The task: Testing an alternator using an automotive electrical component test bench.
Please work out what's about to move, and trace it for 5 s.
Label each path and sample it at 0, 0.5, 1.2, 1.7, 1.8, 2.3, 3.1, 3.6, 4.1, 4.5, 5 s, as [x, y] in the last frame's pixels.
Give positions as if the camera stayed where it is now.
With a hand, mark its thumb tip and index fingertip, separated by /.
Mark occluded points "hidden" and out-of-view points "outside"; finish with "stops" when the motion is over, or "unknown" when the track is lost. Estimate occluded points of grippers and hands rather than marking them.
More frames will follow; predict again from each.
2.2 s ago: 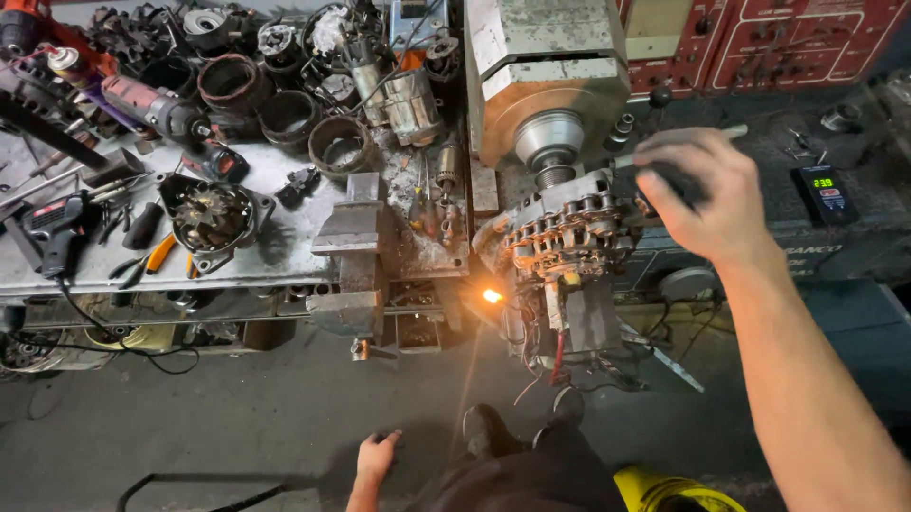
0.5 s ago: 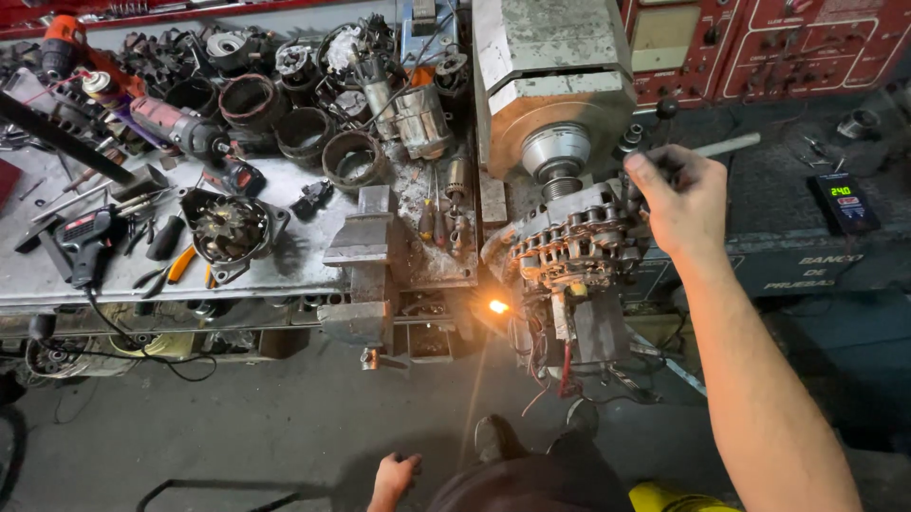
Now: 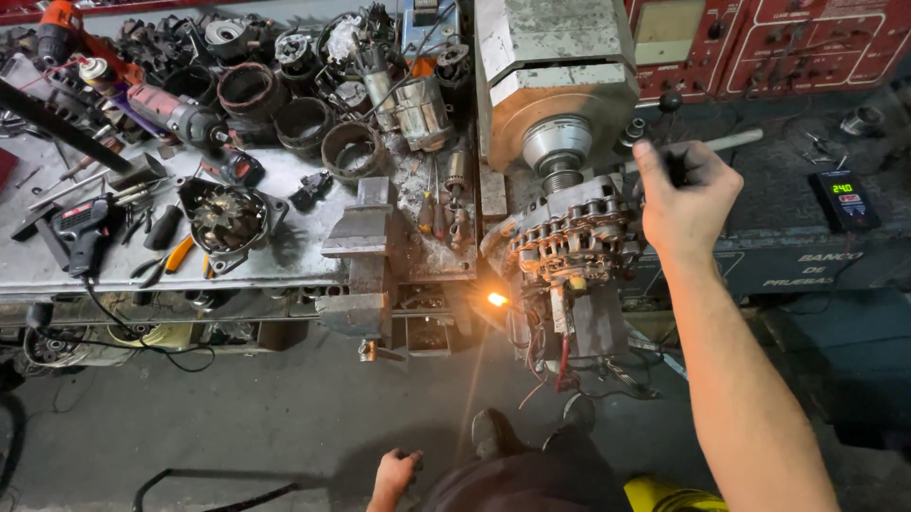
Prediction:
black star-shaped clamp knob: [669, 178] [668, 175] [659, 194] [681, 175] [691, 172] [658, 209] [660, 201] [660, 199] [652, 199] stops
right hand: [643, 152]/[653, 170] [661, 134]/[668, 164] [649, 164]/[640, 168] [657, 139]/[676, 160] [671, 130]/[687, 161] [643, 198]/[657, 191] [654, 177]/[680, 192] [646, 185]/[681, 199] [635, 189]/[677, 204] stops

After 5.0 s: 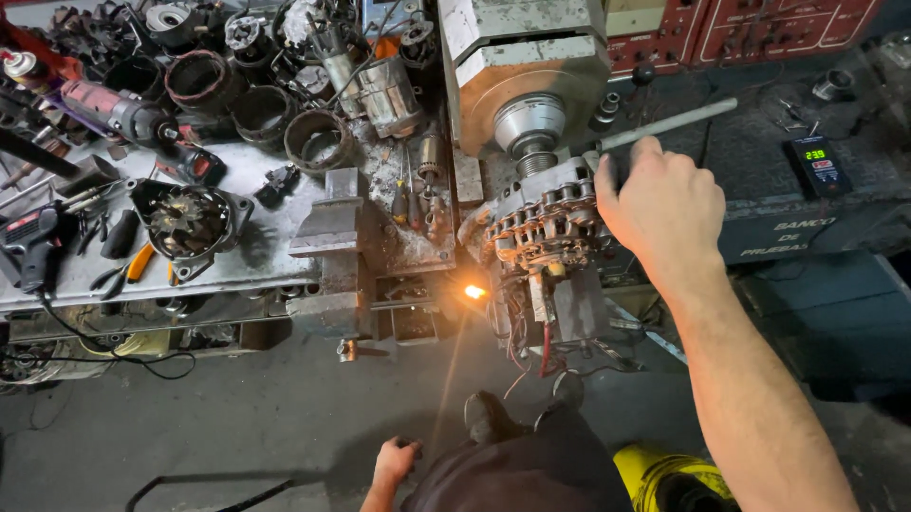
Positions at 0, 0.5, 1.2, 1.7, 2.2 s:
black star-shaped clamp knob: [626, 174] [629, 174] [629, 176] [634, 183] [586, 218]
left hand: [417, 443]/[416, 450] [416, 446]/[415, 453] [418, 444]/[417, 452] [420, 441]/[417, 448] [450, 425]/[450, 430]
right hand: [609, 164]/[651, 175] [611, 164]/[652, 178] [611, 167]/[651, 179] [622, 183]/[647, 177] [599, 269]/[611, 278]

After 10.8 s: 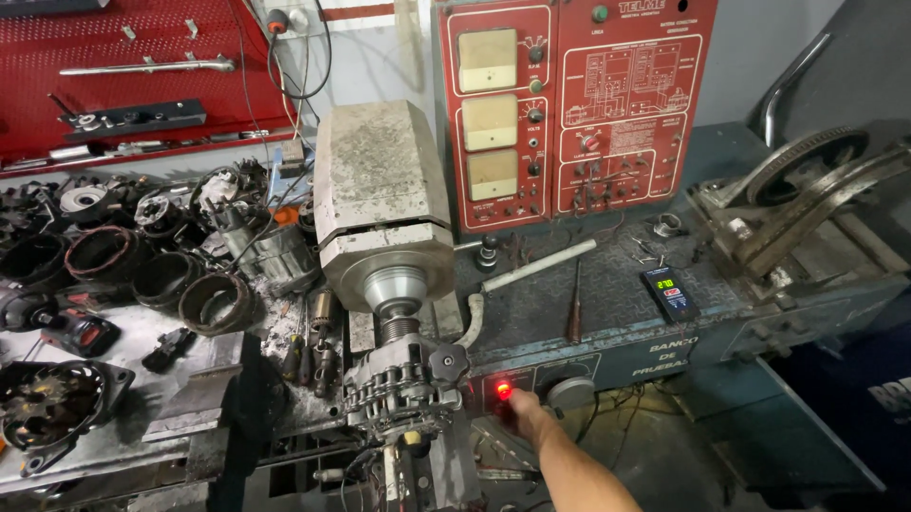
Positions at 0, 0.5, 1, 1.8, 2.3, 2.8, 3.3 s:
right hand: [499, 389]/[497, 397] [509, 393]/[505, 405] [493, 373]/[485, 329] [448, 431]/[447, 414] [443, 434]/[447, 413] [432, 435]/[450, 422] [430, 443]/[444, 415]

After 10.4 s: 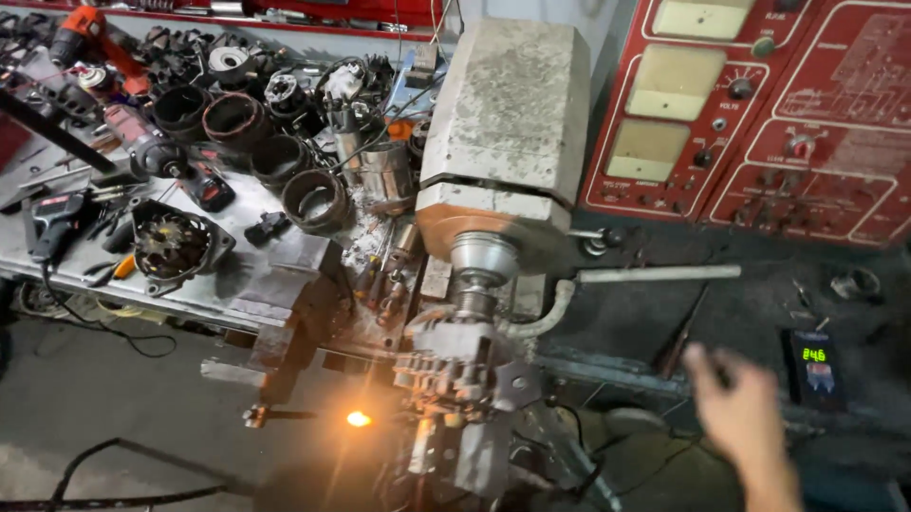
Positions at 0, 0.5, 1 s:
right hand: [693, 358]/[704, 382] [480, 480]/[478, 477] [484, 473]/[486, 474]

